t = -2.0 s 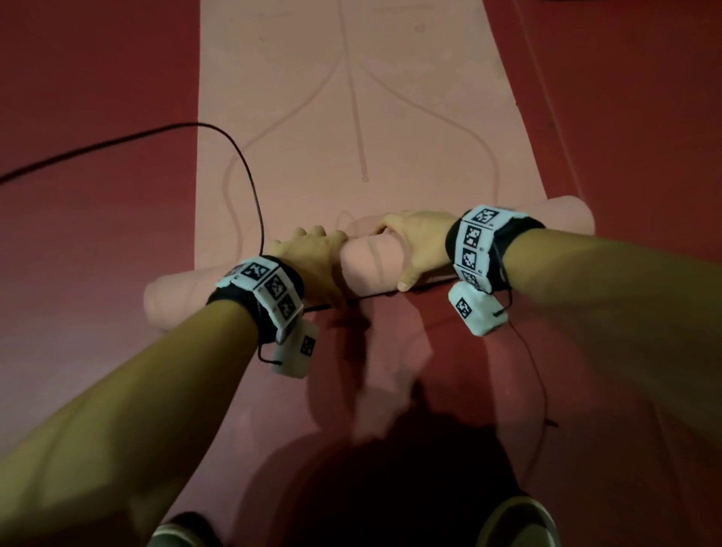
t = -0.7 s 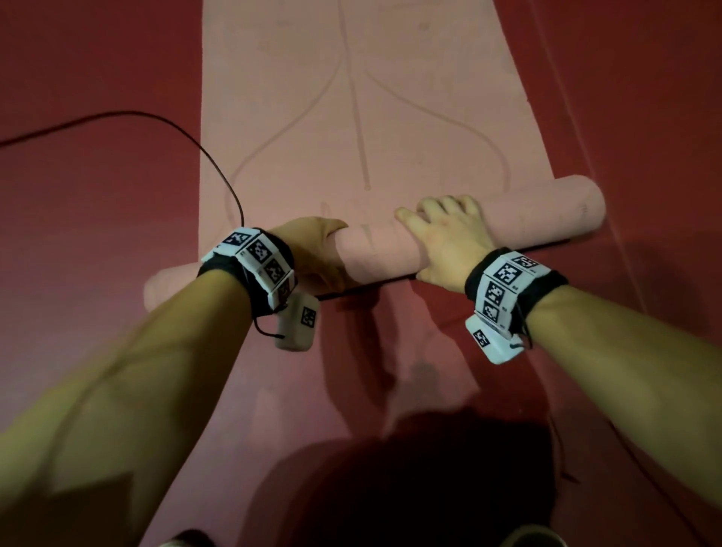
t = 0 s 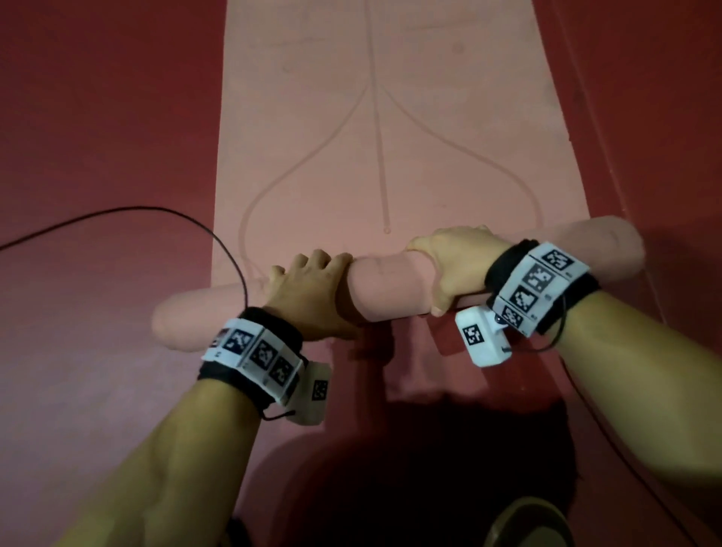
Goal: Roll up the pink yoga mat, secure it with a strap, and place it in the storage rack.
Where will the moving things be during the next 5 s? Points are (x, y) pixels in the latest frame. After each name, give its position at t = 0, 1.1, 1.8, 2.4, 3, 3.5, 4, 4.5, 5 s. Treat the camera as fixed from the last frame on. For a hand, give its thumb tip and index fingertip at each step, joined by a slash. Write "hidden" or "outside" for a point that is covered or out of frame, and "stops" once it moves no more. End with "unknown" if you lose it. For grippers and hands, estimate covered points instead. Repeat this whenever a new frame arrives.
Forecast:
pink yoga mat: (393, 280) (385, 244) (380, 219) (382, 200) (383, 202) (402, 283) (404, 295) (402, 278) (400, 259)
left hand: (359, 334)/(351, 261) (344, 216)/(327, 237) (327, 190)/(316, 213) (350, 179)/(330, 190) (349, 255)/(340, 190) (366, 343)/(362, 275) (365, 353)/(375, 304) (365, 334)/(369, 271) (372, 315)/(373, 240)
right hand: (439, 321)/(416, 269) (416, 225)/(427, 213) (420, 182)/(433, 191) (425, 244)/(412, 165) (426, 241)/(409, 168) (462, 329)/(429, 256) (448, 343)/(428, 260) (444, 320)/(424, 239) (448, 297)/(412, 221)

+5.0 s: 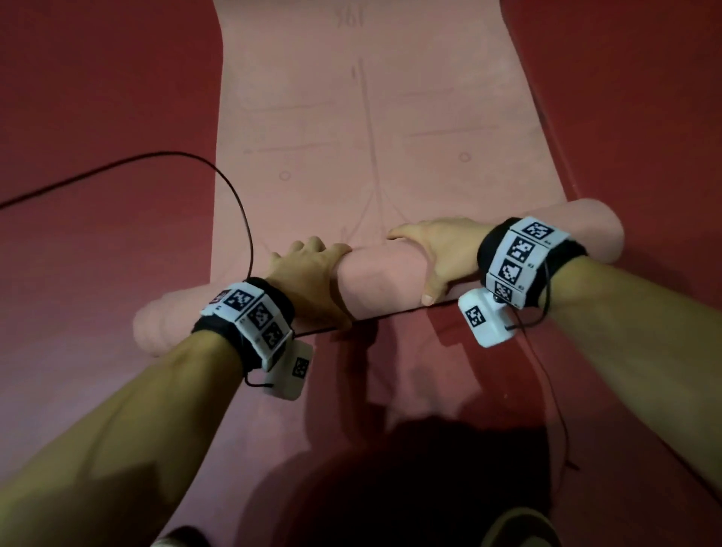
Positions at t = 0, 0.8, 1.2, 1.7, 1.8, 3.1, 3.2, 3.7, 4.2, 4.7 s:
pink yoga mat: (379, 273) (376, 246) (372, 235) (371, 217) (370, 212) (391, 316) (390, 315) (388, 297) (385, 281) (383, 261)
left hand: (354, 329)/(353, 256) (347, 300)/(348, 225) (344, 284)/(343, 211) (341, 262)/(339, 194) (339, 254)/(336, 188) (346, 380)/(353, 323) (341, 376)/(353, 326) (354, 363)/(354, 275) (346, 328)/(347, 248) (352, 315)/(354, 249)
right hand: (427, 307)/(390, 236) (416, 269)/(390, 210) (414, 270)/(389, 197) (417, 260)/(396, 179) (417, 252)/(394, 173) (450, 360)/(405, 282) (446, 358)/(400, 275) (431, 336)/(394, 265) (421, 319)/(392, 237) (414, 310)/(395, 224)

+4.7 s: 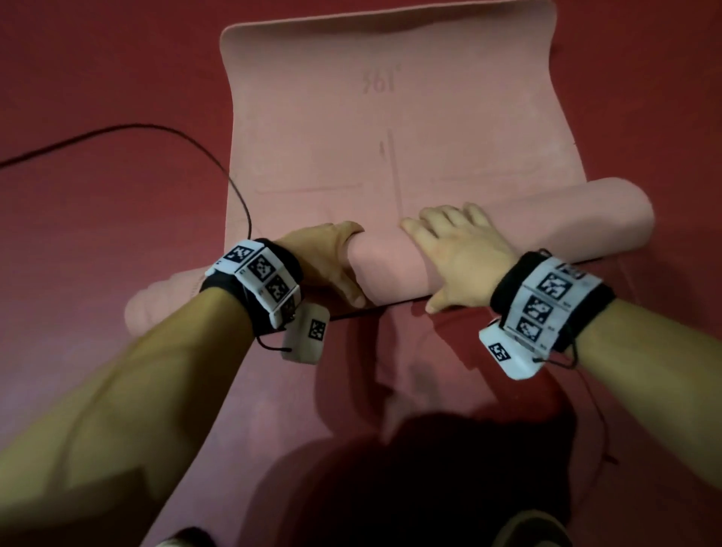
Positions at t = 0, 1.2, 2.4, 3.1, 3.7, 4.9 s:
pink yoga mat: (393, 259) (382, 216) (388, 218) (404, 310) (399, 295) (397, 246)
left hand: (362, 315)/(363, 247) (360, 266)/(357, 194) (363, 275)/(357, 190) (369, 367)/(375, 292) (376, 350)/(366, 263) (367, 289)/(364, 215)
right hand: (425, 310)/(405, 222) (425, 257)/(405, 173) (428, 261)/(410, 179) (456, 355)/(425, 271) (442, 336)/(415, 253) (431, 288)/(415, 200)

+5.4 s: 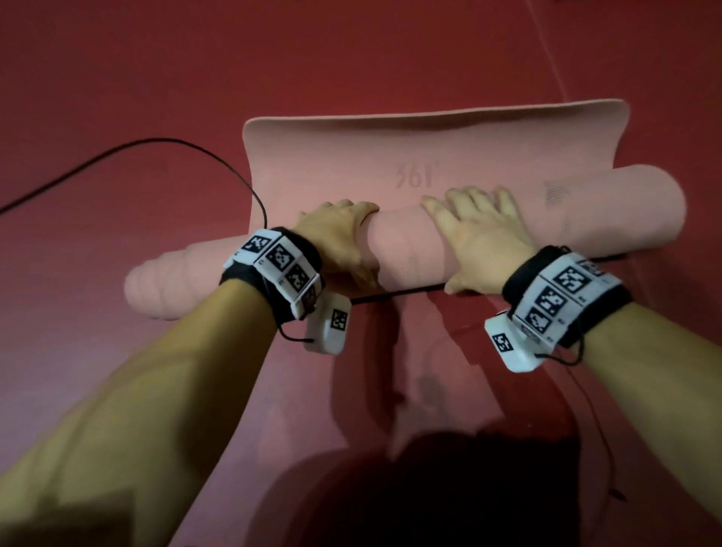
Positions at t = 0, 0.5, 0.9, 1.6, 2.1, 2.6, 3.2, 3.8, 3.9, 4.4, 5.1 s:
pink yoga mat: (406, 246) (398, 226) (396, 214) (408, 258) (410, 291) (406, 267) (411, 256) (406, 270) (403, 268) (198, 79) outside
left hand: (378, 289)/(375, 214) (377, 270)/(372, 192) (374, 265)/(363, 181) (378, 311)/(372, 228) (371, 341)/(371, 279) (380, 317)/(367, 239) (381, 307)/(366, 212) (386, 321)/(367, 229) (381, 322)/(366, 231) (193, 80)/outside unknown
right hand: (443, 294)/(427, 197) (438, 273)/(420, 177) (434, 254)/(411, 167) (442, 307)/(421, 213) (437, 339)/(414, 240) (425, 312)/(408, 217) (392, 240)/(412, 216) (394, 258)/(392, 222) (393, 264)/(393, 227) (241, 148)/outside outside

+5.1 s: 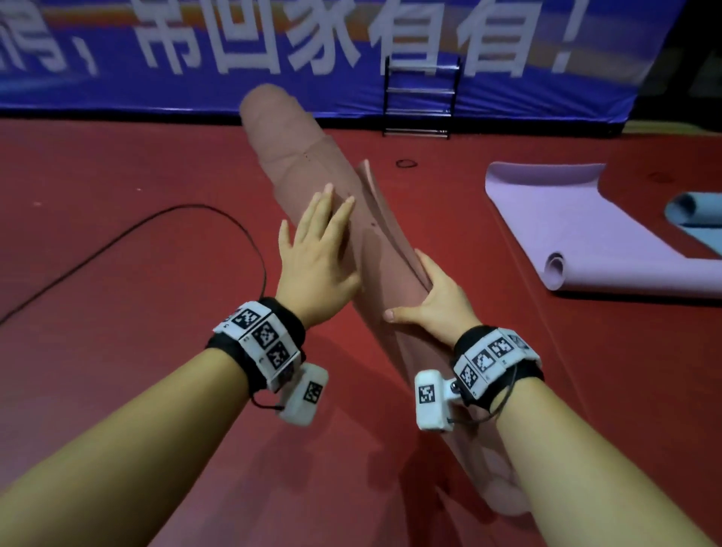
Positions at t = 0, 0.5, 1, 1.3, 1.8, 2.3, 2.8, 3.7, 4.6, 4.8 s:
pink yoga mat: (386, 291) (413, 168) (434, 215) (426, 216) (432, 245) (433, 249) (433, 249) (416, 247) (340, 226) (314, 174)
left hand: (358, 274)/(349, 198) (432, 179)/(362, 117) (451, 161)/(404, 138) (437, 23)/(375, 5) (442, 81)/(426, 75) (442, 101)/(437, 123) (441, 106)/(434, 128) (413, 111)/(409, 133) (353, 213)/(305, 190) (335, 148)/(284, 127)
right hand: (383, 316)/(414, 249) (400, 247)/(451, 181) (411, 265)/(463, 209) (404, 270)/(459, 207) (407, 270)/(462, 211) (415, 261)/(464, 206) (417, 254)/(459, 206) (441, 215)/(446, 194) (383, 180)/(370, 168) (379, 116)/(369, 89)

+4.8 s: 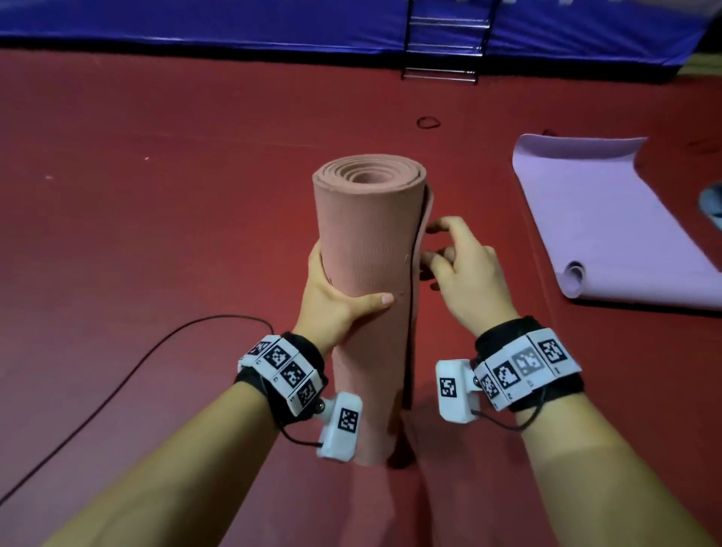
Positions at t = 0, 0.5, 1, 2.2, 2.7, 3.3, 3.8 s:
pink yoga mat: (370, 310) hidden hidden outside outside outside (407, 41)

